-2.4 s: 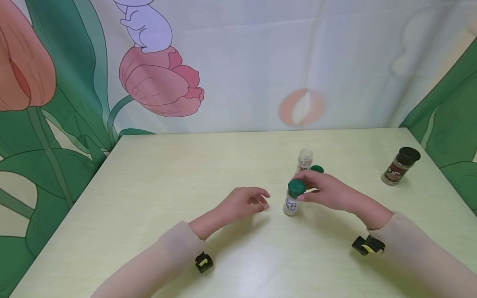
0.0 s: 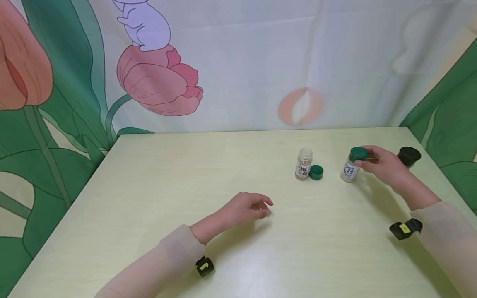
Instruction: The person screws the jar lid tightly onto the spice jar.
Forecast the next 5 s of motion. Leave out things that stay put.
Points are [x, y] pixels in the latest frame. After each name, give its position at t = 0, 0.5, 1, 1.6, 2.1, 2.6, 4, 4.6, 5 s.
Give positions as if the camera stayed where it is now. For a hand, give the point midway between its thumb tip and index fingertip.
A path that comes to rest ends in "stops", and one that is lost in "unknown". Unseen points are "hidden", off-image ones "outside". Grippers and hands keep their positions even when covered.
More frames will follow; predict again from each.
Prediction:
clear spice jar with white and red label: [303, 166] [303, 166] [303, 166] [303, 166] [303, 166] [304, 165] [302, 166] [289, 175] [280, 183]
left hand: [263, 204] [262, 204] [266, 187] [284, 165] [289, 159] [290, 162] [291, 164] [280, 174] [272, 182]
right hand: [340, 153] [344, 159] [340, 175] [319, 172] [305, 166] [302, 167] [302, 168] [300, 170] [295, 175]

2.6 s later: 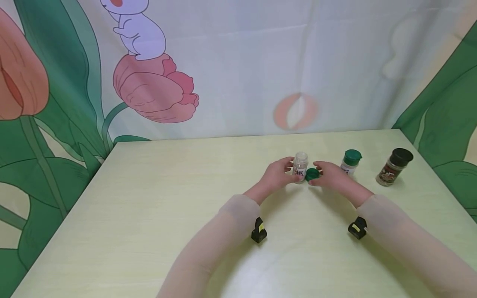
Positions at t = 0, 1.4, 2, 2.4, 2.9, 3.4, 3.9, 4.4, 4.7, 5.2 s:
clear spice jar with white and red label: [300, 168] [298, 169] [285, 178] [277, 187] [274, 197] [271, 205] stops
green jar lid: [312, 175] [312, 173] [311, 176] [307, 181] [297, 186] [294, 191] [294, 196] [290, 197] stops
left hand: [287, 165] [288, 168] [277, 178] [269, 186] [265, 195] [264, 203] stops
right hand: [298, 170] [298, 171] [296, 173] [292, 178] [283, 183] [281, 188] [281, 192] [278, 193] stops

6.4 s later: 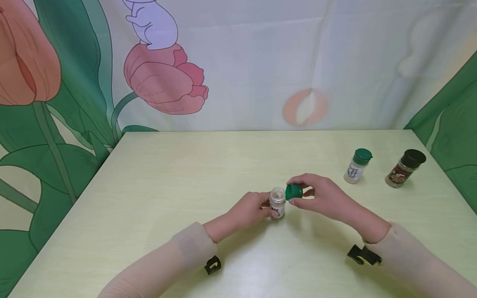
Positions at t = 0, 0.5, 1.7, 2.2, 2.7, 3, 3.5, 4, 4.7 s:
green jar lid: [294, 192] [284, 190] [278, 193] stops
right hand: [277, 189] [270, 188] [266, 190] [266, 192] [265, 192] [267, 187] [267, 190] [267, 191] [268, 194]

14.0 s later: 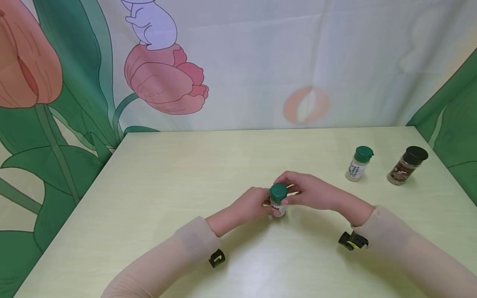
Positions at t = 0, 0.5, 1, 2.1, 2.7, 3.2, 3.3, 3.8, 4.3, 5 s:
clear spice jar with white and red label: [278, 207] [278, 207] [277, 207] [278, 207] [278, 207] [277, 207] [278, 206] [278, 206] [278, 206] [285, 199]
green jar lid: [278, 192] [279, 192] [278, 193] [279, 193] [279, 192] [278, 192] [279, 192] [278, 192] [278, 192] [286, 185]
left hand: [269, 202] [270, 203] [270, 202] [269, 203] [269, 202] [270, 203] [270, 203] [270, 203] [270, 202] [278, 194]
right hand: [268, 190] [269, 191] [267, 188] [268, 192] [267, 187] [268, 190] [268, 190] [268, 191] [268, 189] [308, 207]

